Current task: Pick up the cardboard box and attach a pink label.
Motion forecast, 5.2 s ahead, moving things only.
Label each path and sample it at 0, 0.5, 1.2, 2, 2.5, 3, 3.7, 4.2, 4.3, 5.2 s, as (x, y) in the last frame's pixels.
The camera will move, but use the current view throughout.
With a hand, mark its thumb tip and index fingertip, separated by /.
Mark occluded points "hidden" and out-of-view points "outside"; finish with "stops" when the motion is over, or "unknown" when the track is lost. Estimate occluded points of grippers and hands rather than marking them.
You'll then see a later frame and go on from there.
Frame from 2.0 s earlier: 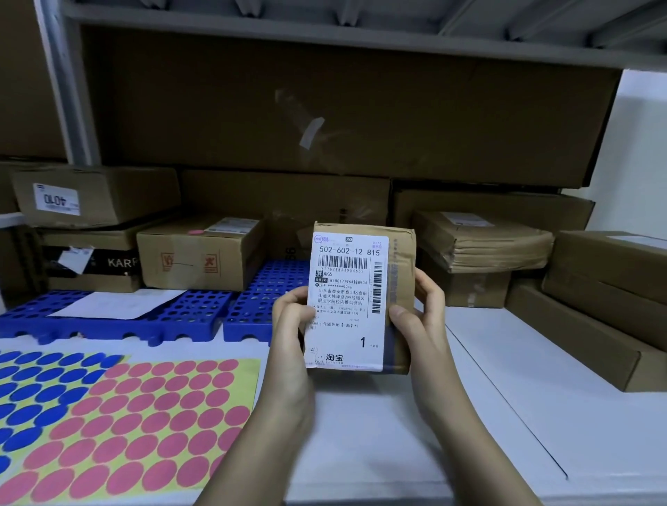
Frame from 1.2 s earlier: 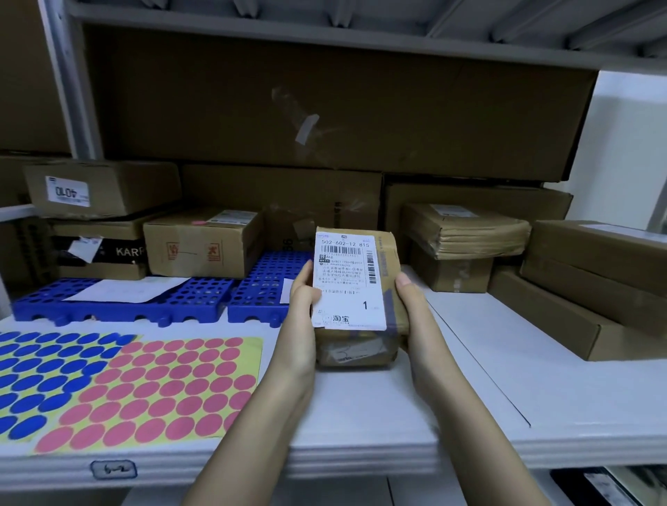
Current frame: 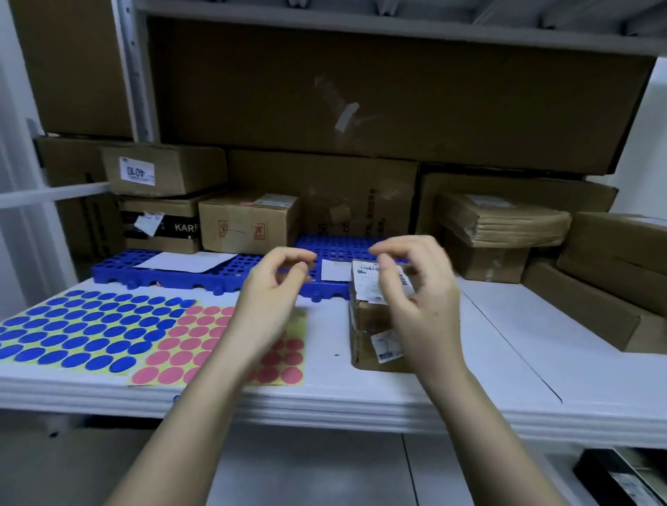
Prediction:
sheet of pink dot stickers: (217, 343) (217, 343) (217, 343) (217, 343) (217, 343) (218, 348) (214, 356) (218, 387) (218, 395) (215, 403)
left hand: (301, 261)/(318, 254) (248, 313)/(272, 312) (265, 329)/(287, 323) (271, 332)/(289, 322) (273, 331)/(288, 321) (273, 342)/(288, 323) (265, 356)/(283, 329) (277, 396)/(287, 360) (276, 407)/(284, 374) (271, 407)/(281, 378)
right hand: (388, 253)/(373, 252) (284, 325)/(270, 326) (297, 334)/(292, 323) (300, 332)/(299, 320) (298, 335)/(304, 325) (285, 340)/(284, 333) (284, 348)/(277, 337) (289, 382)/(285, 372) (295, 387)/(296, 377) (294, 395)/(297, 389)

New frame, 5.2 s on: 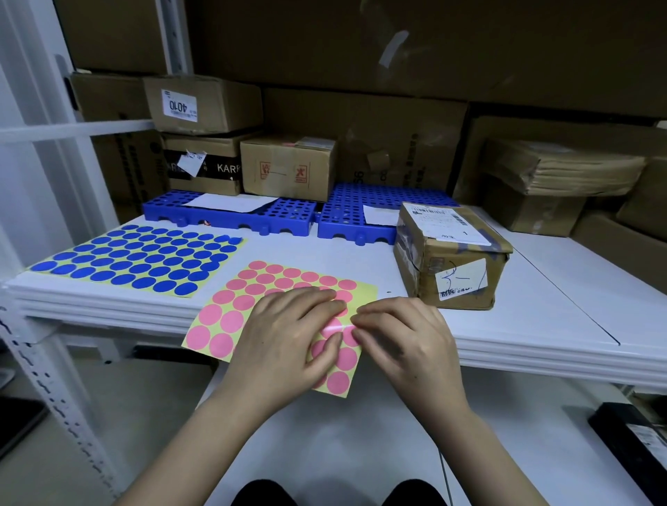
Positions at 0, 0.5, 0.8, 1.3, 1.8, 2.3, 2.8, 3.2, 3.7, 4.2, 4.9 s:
sheet of pink dot stickers: (283, 323) (286, 321) (284, 322) (284, 322) (289, 292) (287, 269) stops
pink round sticker: hidden hidden hidden hidden (368, 288) (394, 244) (512, 194) (503, 220) (493, 237) (490, 238) (482, 242)
left hand: (334, 331)/(339, 308) (333, 332)/(340, 309) (334, 329)/(341, 309) (335, 329)/(341, 310) (345, 291)/(350, 267) (349, 258)/(355, 250) (461, 200)/(480, 204) (473, 217)/(487, 225) (464, 223)/(478, 227) (463, 222)/(477, 226) (456, 223)/(474, 224)
right hand: (356, 322)/(356, 317) (356, 319)/(357, 319) (357, 320)/(361, 325) (356, 323)/(357, 321) (371, 284)/(374, 287) (399, 238)/(402, 241) (518, 189)/(520, 187) (498, 214)/(496, 222) (489, 227)/(485, 235) (481, 235)/(486, 243) (470, 232)/(477, 207)

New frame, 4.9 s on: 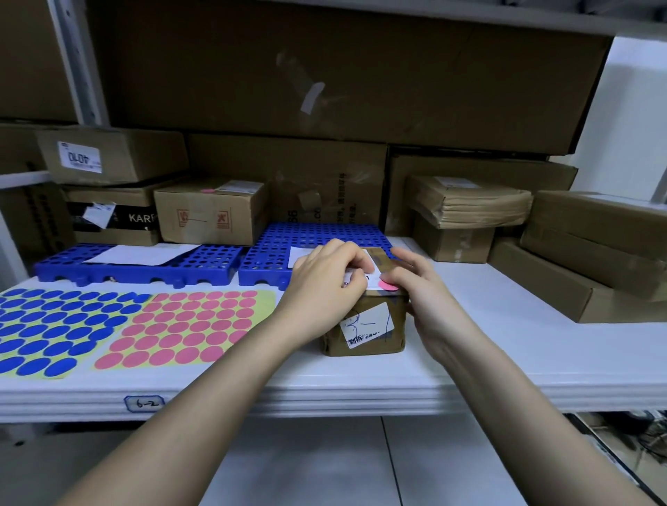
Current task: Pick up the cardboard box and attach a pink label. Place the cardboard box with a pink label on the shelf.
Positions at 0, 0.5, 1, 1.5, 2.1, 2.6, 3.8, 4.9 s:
small taped cardboard box: (365, 306) (359, 299) (354, 277) (235, 228) (108, 211) (86, 221) (112, 240) (95, 240)
pink round sticker: (388, 284) (383, 285) (390, 260) (275, 203) (139, 179) (111, 179) (132, 203) (130, 204)
left hand: (358, 268)/(373, 268) (344, 260)/(320, 240) (331, 237)/(330, 227) (208, 201)/(181, 194) (82, 188)/(19, 205) (12, 207)/(3, 224) (40, 230)/(15, 237) (224, 186)/(234, 188)
right hand: (374, 276)/(383, 248) (388, 263)/(385, 252) (404, 249)/(394, 232) (282, 181)/(270, 175) (92, 224)/(127, 166) (61, 215)/(119, 175) (92, 243)/(140, 204) (278, 205)/(265, 205)

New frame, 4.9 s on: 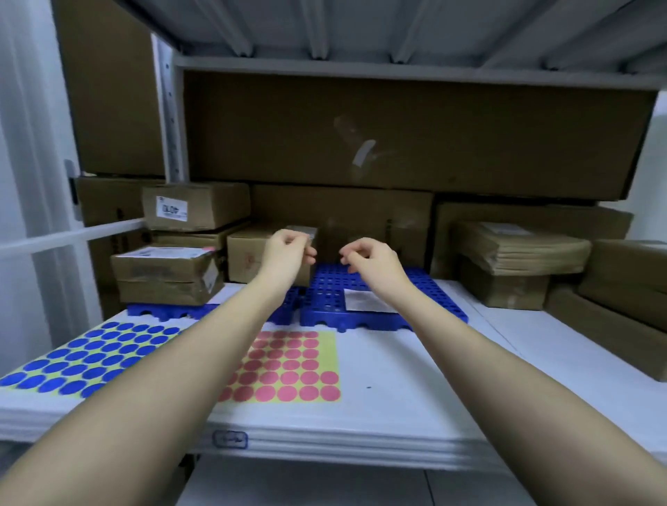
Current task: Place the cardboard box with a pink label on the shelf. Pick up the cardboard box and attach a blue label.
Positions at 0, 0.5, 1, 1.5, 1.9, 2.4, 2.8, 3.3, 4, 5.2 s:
flat cardboard box marked 4-1: (521, 247) (521, 247) (493, 251) (492, 251) (459, 244) (393, 255) (374, 272) (382, 291) (381, 299) (397, 276)
left hand: (302, 236)/(310, 238) (451, 250)/(436, 252) (513, 237)/(487, 251) (518, 240)/(496, 251) (473, 246)/(444, 241) (390, 284)/(362, 252) (351, 256)/(339, 246) (363, 271)/(350, 252) (354, 265)/(351, 255) (365, 249)/(358, 235)
right hand: (349, 254)/(339, 254) (495, 254)/(492, 247) (561, 242)/(558, 272) (552, 239)/(561, 265) (537, 252)/(535, 262) (460, 266)/(452, 266) (434, 297)/(436, 267) (445, 283)/(442, 258) (439, 288)/(442, 263) (463, 261)/(462, 251)

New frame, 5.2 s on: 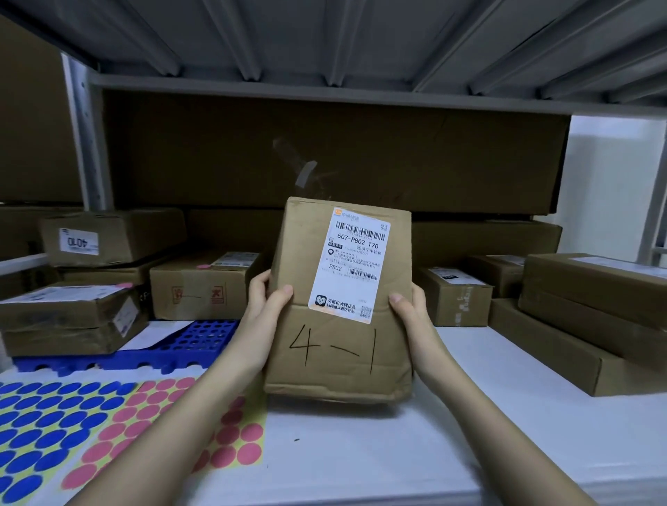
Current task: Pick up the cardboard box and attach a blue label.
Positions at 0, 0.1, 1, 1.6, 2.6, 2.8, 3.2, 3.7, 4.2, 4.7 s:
flat cardboard box marked 4-1: (340, 300) (342, 303) (367, 368) (370, 372) stops
left hand: (284, 281)/(279, 265) (284, 284)/(276, 275) (314, 323)/(300, 337) (319, 330)/(306, 343) (60, 390)/(78, 389) (22, 410)/(41, 403) (69, 390)/(98, 374) (108, 389)/(131, 378) (111, 392)/(114, 382) (112, 391)/(115, 376)
right hand: (383, 290)/(390, 276) (386, 286)/(392, 283) (398, 332)/(401, 342) (394, 334)/(413, 336) (112, 384)/(101, 383) (112, 389)/(100, 378) (144, 371)/(129, 373) (136, 377)/(134, 385) (134, 378)/(127, 380) (132, 379)/(124, 386)

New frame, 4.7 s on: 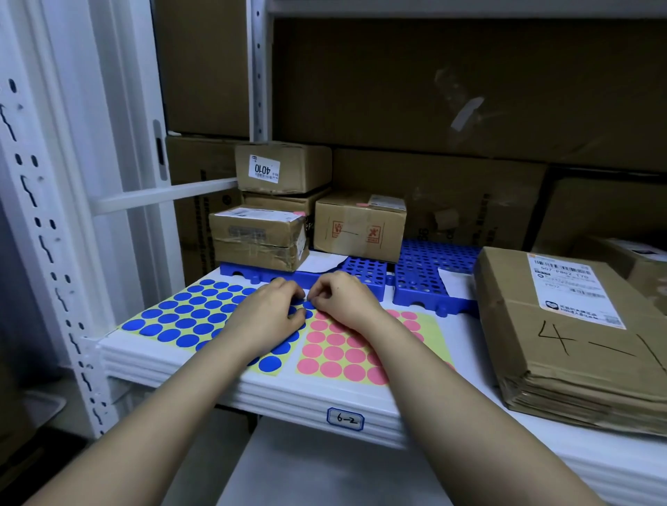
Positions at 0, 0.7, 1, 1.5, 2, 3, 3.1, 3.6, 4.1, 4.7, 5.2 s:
flat cardboard box marked 4-1: (575, 334) (575, 334) (575, 334) (575, 334) (575, 334) (575, 334) (575, 334) (575, 334) (575, 334) (575, 332) (544, 253)
blue round sticker: hidden (313, 284) (320, 251) (456, 230) (577, 285) (587, 330) (587, 329) (575, 328) (576, 328) (575, 321) (546, 235)
left hand: (306, 303)/(304, 291) (307, 306)/(300, 273) (299, 252)/(306, 254) (444, 232)/(452, 237) (560, 279)/(568, 282) (576, 313)/(584, 318) (581, 314)/(580, 311) (582, 309)/(549, 282) (567, 319)/(542, 274) (534, 303)/(488, 279) (520, 259)/(467, 240)
right hand: (315, 296)/(308, 300) (325, 283)/(311, 281) (322, 244)/(320, 243) (455, 225)/(458, 225) (571, 281)/(580, 292) (590, 319)/(600, 326) (586, 320)/(603, 322) (578, 304)/(597, 273) (608, 312)/(608, 280) (640, 325)/(622, 319) (598, 237)/(576, 254)

